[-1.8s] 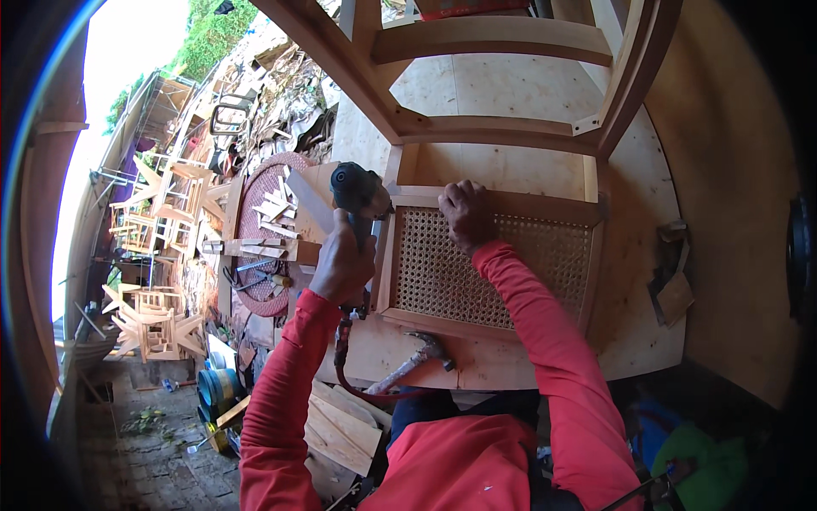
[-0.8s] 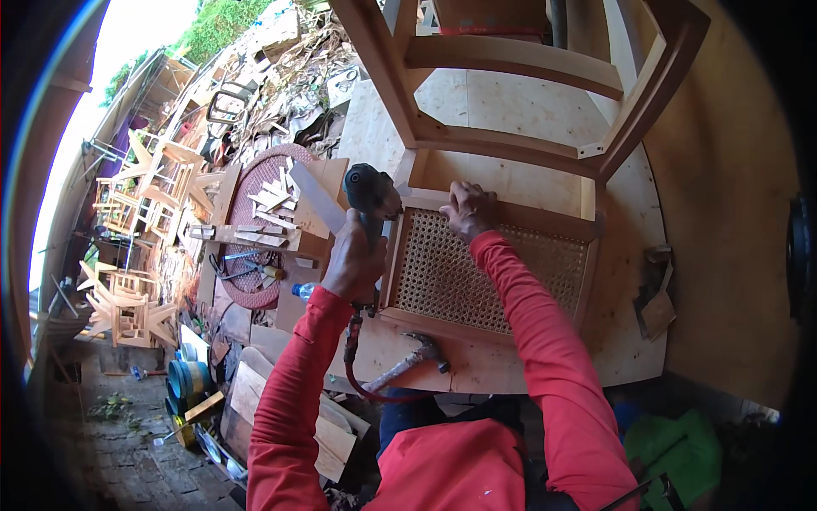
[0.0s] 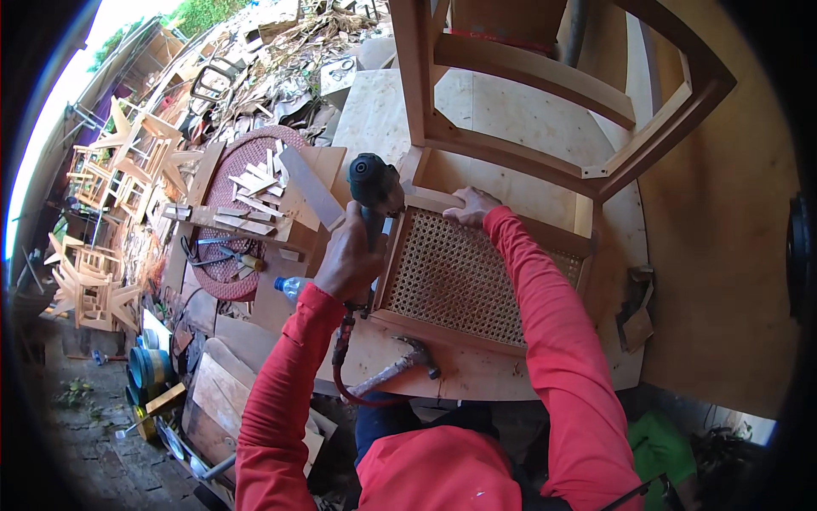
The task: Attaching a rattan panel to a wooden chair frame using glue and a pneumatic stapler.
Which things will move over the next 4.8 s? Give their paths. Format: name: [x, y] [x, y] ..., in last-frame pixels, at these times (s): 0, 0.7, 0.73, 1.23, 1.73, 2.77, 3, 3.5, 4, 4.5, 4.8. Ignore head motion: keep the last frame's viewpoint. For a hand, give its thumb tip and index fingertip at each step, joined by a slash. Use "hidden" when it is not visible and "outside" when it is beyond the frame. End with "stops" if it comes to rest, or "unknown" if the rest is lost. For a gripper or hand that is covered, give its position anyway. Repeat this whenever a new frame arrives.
teal pneumatic stapler: [375, 197] [375, 186] [371, 187] [386, 186] [396, 180] [283, 343] [292, 344] [301, 338] [321, 328] [335, 317] [336, 315]
left hand: [385, 239]/[367, 215] [384, 222]/[370, 201] [385, 223]/[371, 202] [399, 223]/[382, 191] [401, 220]/[387, 186] [318, 364]/[300, 350] [326, 373]/[305, 356] [332, 368]/[311, 349] [347, 361]/[325, 335] [356, 351]/[330, 319] [356, 346]/[336, 325]
right hand: [440, 215]/[452, 205] [443, 214]/[454, 199] [443, 214]/[454, 199] [441, 214]/[453, 199] [445, 209]/[456, 196] [402, 268]/[377, 247] [403, 270]/[380, 251] [384, 280]/[382, 253] stops

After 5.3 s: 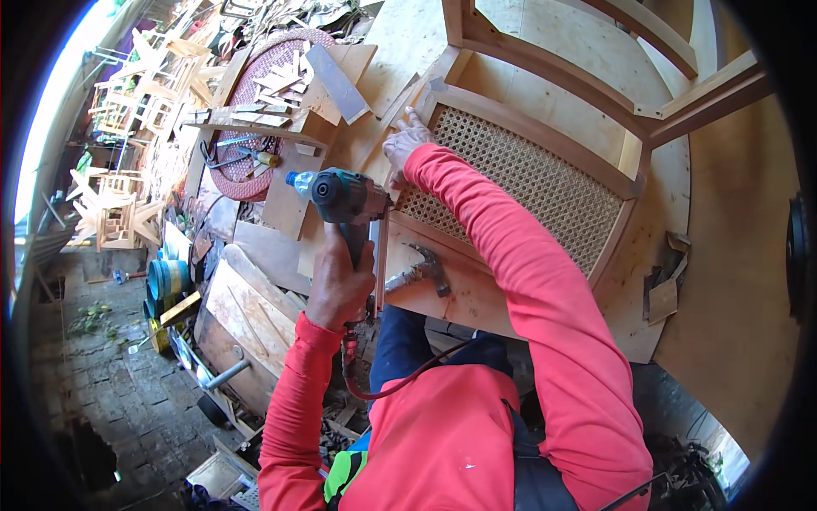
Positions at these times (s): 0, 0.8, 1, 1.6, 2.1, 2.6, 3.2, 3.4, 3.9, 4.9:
teal pneumatic stapler: [351, 208] [317, 228] [322, 229] [320, 231] [323, 235] [342, 225] [336, 218] [336, 219] [354, 210] [366, 185]
left hand: [368, 249]/[342, 207] [339, 266]/[320, 239] [344, 264]/[330, 249] [342, 272]/[324, 240] [344, 276]/[327, 249] [361, 262]/[346, 239] [350, 264]/[345, 249] [359, 258]/[343, 233] [365, 252]/[350, 220] [374, 235]/[362, 204]
right hand: [400, 187]/[402, 156] [432, 235]/[439, 226] [432, 233]/[441, 226] [430, 232]/[438, 227] [428, 232]/[437, 228] [429, 230]/[436, 226] [424, 231]/[428, 227] [427, 232]/[433, 226] stops

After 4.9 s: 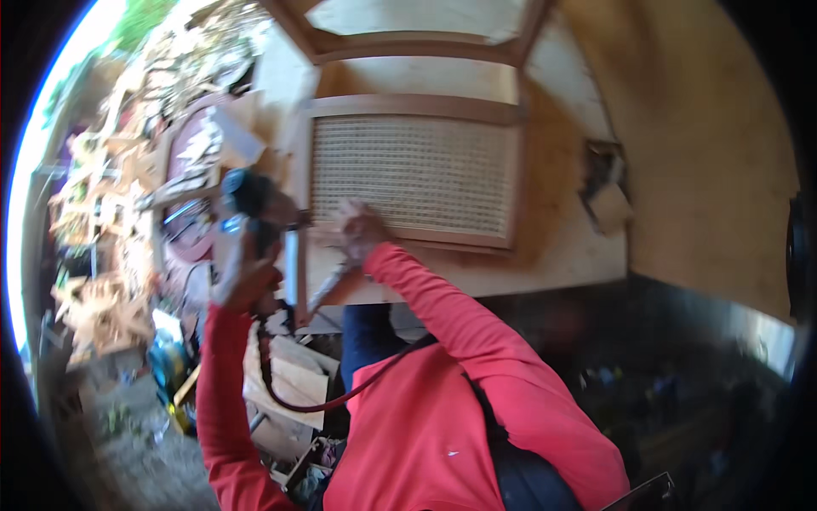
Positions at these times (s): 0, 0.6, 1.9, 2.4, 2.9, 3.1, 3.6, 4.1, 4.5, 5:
teal pneumatic stapler: [264, 211] [362, 176] [324, 172] [316, 184] [328, 178] [317, 180] [339, 166] [373, 116] [437, 89] [445, 94]
left hand: [282, 248]/[268, 228] [369, 217]/[364, 198] [325, 210]/[324, 189] [324, 221]/[324, 205] [340, 216]/[336, 205] [335, 219]/[331, 206] [354, 201]/[351, 188] [389, 156]/[379, 135] [441, 131]/[433, 99] [448, 137]/[438, 102]
right hand: [341, 232]/[344, 222] [497, 210]/[513, 214] [440, 245]/[448, 228] [506, 198]/[515, 195] [502, 143]/[530, 130] [491, 160]/[518, 135] [495, 140]/[523, 134] [480, 121]/[513, 127] [483, 120]/[511, 129] [485, 124]/[515, 121]

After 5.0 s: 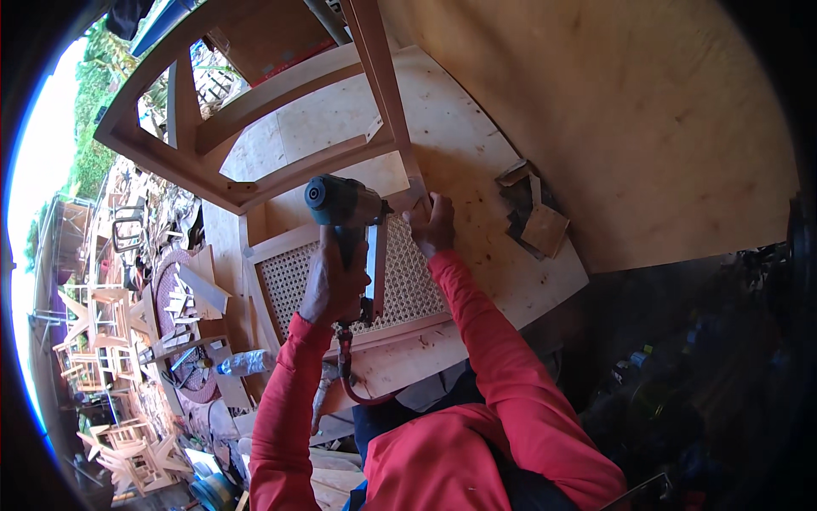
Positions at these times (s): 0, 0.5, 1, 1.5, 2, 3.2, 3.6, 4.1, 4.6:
teal pneumatic stapler: [347, 212] [358, 207] [364, 215] [367, 216] [368, 212] [378, 226] [383, 215] [382, 219] [300, 285]
left hand: [362, 249]/[345, 221] [370, 244]/[350, 209] [378, 249]/[355, 214] [382, 251]/[360, 214] [381, 252]/[358, 213] [391, 265]/[375, 231] [394, 254]/[377, 217] [393, 256]/[379, 217] [321, 306]/[319, 297]
right hand: [404, 211]/[431, 195] [424, 208]/[432, 195] [435, 261]/[441, 237] [430, 264]/[432, 238] [427, 265]/[430, 235] [422, 262]/[445, 260] [425, 263]/[442, 258] [424, 264]/[440, 255] [433, 283]/[444, 261]

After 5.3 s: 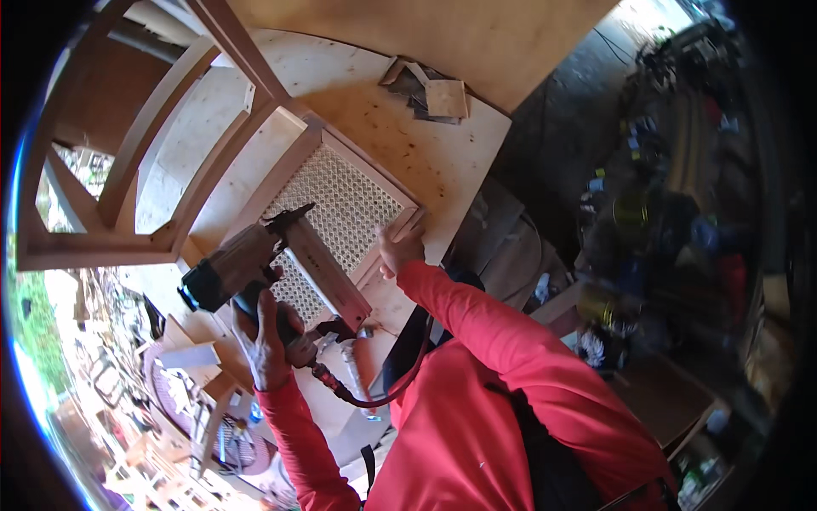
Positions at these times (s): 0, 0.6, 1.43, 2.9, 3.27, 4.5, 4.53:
teal pneumatic stapler: [243, 266] [264, 224] [316, 188] [256, 248] [255, 252] [272, 249] [272, 249]
thin wooden strip: hidden hidden hidden hidden hidden [289, 199] [310, 189]
left hand: [264, 290]/[260, 277] [283, 260]/[275, 243] [324, 229]/[317, 214] [260, 267]/[258, 267] [279, 266]/[253, 266] [307, 218]/[307, 224] [338, 203]/[336, 209]
right hand: [378, 225]/[406, 236] [381, 226]/[405, 234] [378, 233]/[413, 205] [387, 229]/[420, 202] stops

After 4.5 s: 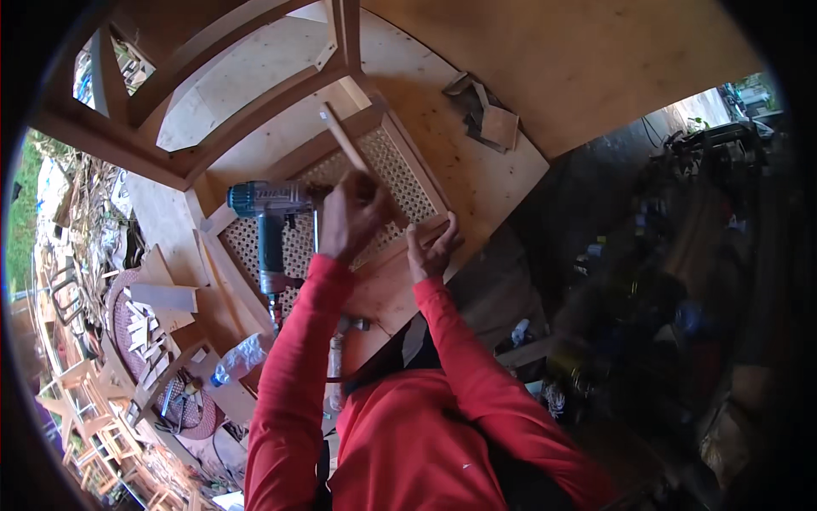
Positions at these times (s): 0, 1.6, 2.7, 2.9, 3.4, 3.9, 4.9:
teal pneumatic stapler: [274, 204] [274, 204] [274, 204] [274, 204] [274, 204] [274, 204] [431, 234]
thin wooden strip: [360, 164] [383, 180] [395, 187] [397, 185] [394, 184] [395, 183] [385, 189]
left hand: [384, 187]/[378, 192] [339, 151]/[329, 119] [350, 153]/[334, 130] [345, 154]/[334, 131] [355, 156]/[337, 132] [301, 241]/[261, 226] [423, 290]/[399, 258]
right hand: [410, 227]/[453, 211] [373, 178]/[378, 165] [379, 180]/[388, 176] [377, 175]/[386, 167] [364, 163]/[373, 153] [362, 161]/[375, 160] [353, 170]/[352, 153]

